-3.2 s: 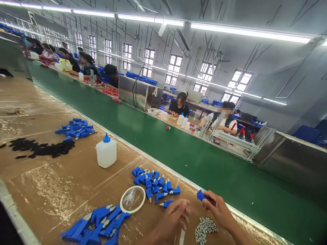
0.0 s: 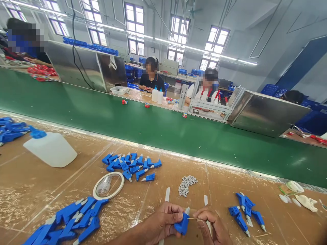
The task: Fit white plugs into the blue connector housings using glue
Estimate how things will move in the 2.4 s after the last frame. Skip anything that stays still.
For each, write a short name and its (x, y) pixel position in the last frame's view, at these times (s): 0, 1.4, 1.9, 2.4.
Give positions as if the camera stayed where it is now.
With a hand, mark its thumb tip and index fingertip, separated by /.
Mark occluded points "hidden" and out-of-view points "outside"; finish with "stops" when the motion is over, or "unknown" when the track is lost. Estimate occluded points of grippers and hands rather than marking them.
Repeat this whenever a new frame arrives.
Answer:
blue connector housing: (183, 222) (179, 229) (178, 222) (178, 213)
left hand: (185, 214)/(184, 224) (181, 220)/(183, 224) (181, 213)/(180, 219) (177, 207)/(175, 210)

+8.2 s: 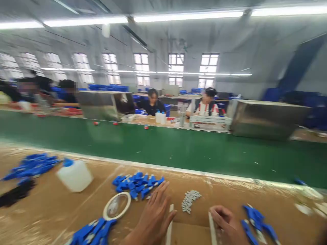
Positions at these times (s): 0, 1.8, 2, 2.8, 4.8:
blue connector housing: hidden (197, 219) (192, 210) (189, 209) (197, 233)
left hand: (171, 209)/(175, 191) (198, 217)/(205, 219) (194, 208)/(197, 210) (190, 202)/(193, 206) (197, 225)/(197, 230)

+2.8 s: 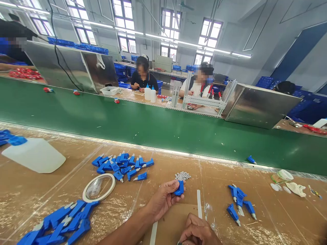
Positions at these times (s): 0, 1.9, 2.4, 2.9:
blue connector housing: (179, 189) (186, 208) (185, 207) (176, 188)
left hand: (181, 183)/(183, 186) (187, 201)/(186, 206) (186, 202)/(186, 206) (176, 183)/(178, 185)

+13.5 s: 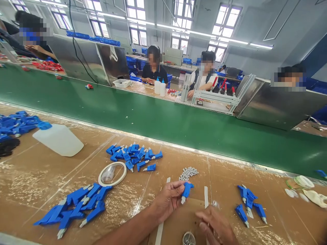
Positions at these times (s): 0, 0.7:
blue connector housing: (186, 191) (176, 172)
left hand: (186, 187)/(189, 185) (177, 170)/(176, 169)
right hand: (200, 223)/(192, 216) (200, 173)/(196, 176)

